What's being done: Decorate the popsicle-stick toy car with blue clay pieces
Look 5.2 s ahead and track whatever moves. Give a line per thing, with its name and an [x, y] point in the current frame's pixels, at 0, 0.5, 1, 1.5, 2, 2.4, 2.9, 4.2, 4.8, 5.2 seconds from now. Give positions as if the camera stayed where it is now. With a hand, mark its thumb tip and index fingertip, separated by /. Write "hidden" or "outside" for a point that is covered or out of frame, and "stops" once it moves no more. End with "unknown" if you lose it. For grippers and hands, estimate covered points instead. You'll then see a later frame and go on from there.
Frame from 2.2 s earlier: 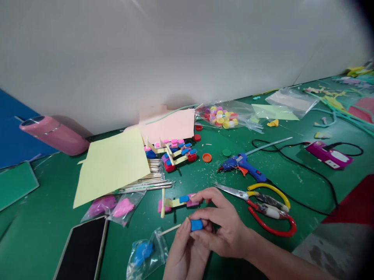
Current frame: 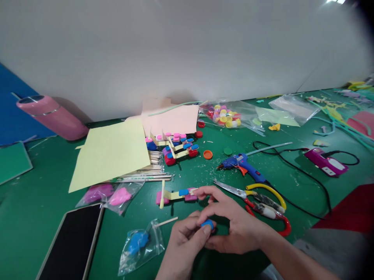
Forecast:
small blue clay piece: [207, 225] [205, 220] [206, 219] [204, 218] [203, 218] [203, 218] [204, 216] [205, 216] [203, 217] [202, 217]
left hand: [213, 225]/[215, 226] [202, 216]/[209, 224] [204, 216]/[208, 221] [200, 214]/[207, 221] [199, 213]/[203, 221] [198, 212]/[202, 222] [201, 214]/[204, 225] [201, 214]/[208, 232] [198, 213]/[205, 211] [197, 212]/[203, 213]
right hand: [208, 247]/[197, 224] [210, 226]/[202, 216] [204, 229]/[195, 214] [207, 225]/[202, 213] [207, 224]/[201, 216] [206, 224]/[201, 215] [207, 223]/[202, 211] [206, 225]/[200, 212] [202, 226]/[196, 213] [202, 226]/[196, 208]

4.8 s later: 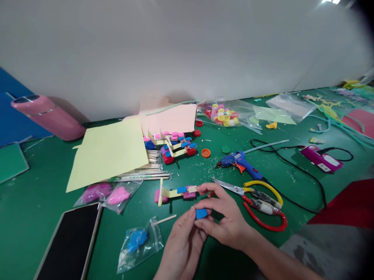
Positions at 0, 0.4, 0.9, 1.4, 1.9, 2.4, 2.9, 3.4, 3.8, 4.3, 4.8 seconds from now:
small blue clay piece: [201, 214] [200, 213] [201, 214] [196, 221] [192, 224] [200, 214] [204, 221] [206, 217] [207, 218] [209, 210] [207, 213]
left hand: [196, 209]/[202, 208] [195, 209]/[201, 210] [197, 210]/[202, 211] [194, 207]/[202, 209] [184, 202]/[199, 197] [194, 210]/[201, 207] [202, 214]/[204, 218] [201, 216]/[204, 222] [202, 214]/[206, 225] [205, 219]/[200, 205] [204, 222]/[205, 211]
right hand: [200, 222]/[194, 210] [200, 222]/[194, 205] [202, 220]/[195, 211] [205, 218]/[200, 209] [205, 224]/[196, 216] [202, 223]/[201, 213] [211, 225]/[200, 208] [205, 230]/[204, 213] [209, 224]/[204, 214] [211, 217]/[204, 205] [209, 222]/[202, 207]

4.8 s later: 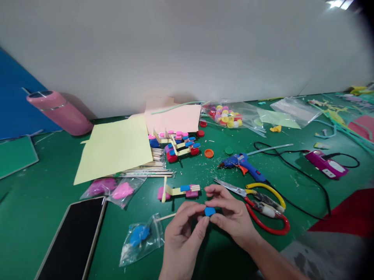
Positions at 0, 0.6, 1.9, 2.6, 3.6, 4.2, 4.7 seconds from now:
small blue clay piece: [210, 212] [210, 213] [206, 211] [202, 212] [201, 212] [201, 211] [206, 212]
left hand: [207, 220]/[207, 209] [208, 220]/[206, 213] [201, 210]/[203, 220] [196, 205]/[206, 210] [196, 205]/[206, 207] [194, 204]/[205, 206] [202, 206]/[212, 209]
right hand: [212, 220]/[205, 205] [211, 221]/[204, 208] [205, 217]/[200, 207] [208, 217]/[202, 208] [201, 218]/[196, 208] [204, 216]/[198, 207] [209, 215]/[203, 206]

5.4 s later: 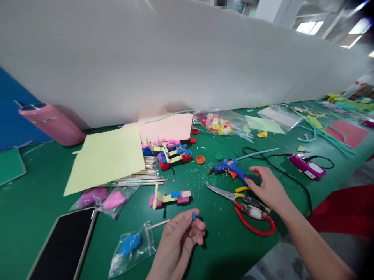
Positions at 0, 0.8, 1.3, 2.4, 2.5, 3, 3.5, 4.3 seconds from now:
small blue clay piece: [193, 216] [192, 215] [192, 215] [192, 215] [192, 215] [184, 224] [183, 221] [184, 220]
blue hot glue gun: [229, 166] [237, 164] [231, 180] [221, 190] [220, 189] [223, 187] [221, 188] [220, 188]
left hand: [194, 214]/[200, 212] [195, 215]/[200, 210] [195, 214]/[201, 210] [195, 213]/[200, 209] [195, 213]/[200, 210] [185, 229]/[188, 213] [185, 224]/[187, 213] [185, 223]/[187, 212]
right hand: [247, 178]/[249, 171] [248, 175]/[247, 184] [233, 197]/[230, 192] [228, 208]/[226, 206] [227, 207]/[225, 206] [230, 207]/[226, 205] [227, 207]/[225, 207] [225, 204]/[223, 206]

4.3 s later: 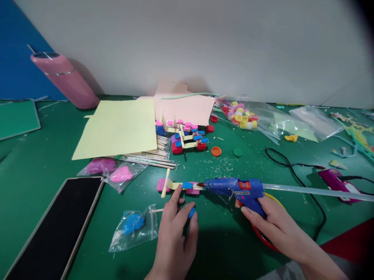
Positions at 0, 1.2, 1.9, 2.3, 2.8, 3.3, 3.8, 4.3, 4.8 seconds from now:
right hand: [244, 209]/[238, 208] [247, 210]/[241, 208] [241, 210]/[240, 213] [245, 210]/[240, 210] [247, 212]/[242, 210] [242, 210]/[240, 212] [242, 213]/[241, 217] [248, 212]/[244, 214] [247, 212]/[243, 214]

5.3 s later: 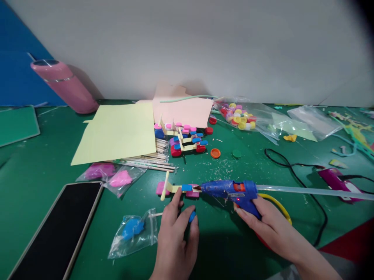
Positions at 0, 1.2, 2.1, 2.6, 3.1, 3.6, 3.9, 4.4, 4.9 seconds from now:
small blue clay piece: [192, 216] [192, 216] [192, 217] [192, 216] [192, 218] [210, 221] [212, 211] [208, 209] [213, 213]
blue hot glue gun: [234, 190] [239, 195] [243, 195] [245, 192] [256, 164] [254, 169] stops
left hand: [192, 220]/[197, 209] [192, 220]/[196, 209] [193, 220]/[196, 208] [194, 218]/[196, 209] [194, 222]/[197, 210] [215, 219]/[221, 217] [215, 211]/[222, 215] [209, 209]/[214, 212] [214, 219]/[223, 216]
right hand: [238, 209]/[237, 212] [243, 215]/[246, 221] [250, 216]/[246, 218] [249, 213]/[245, 213] [264, 180]/[259, 177] [238, 211]/[235, 191] [211, 217]/[206, 206] [211, 220]/[205, 197] [216, 217]/[210, 202]

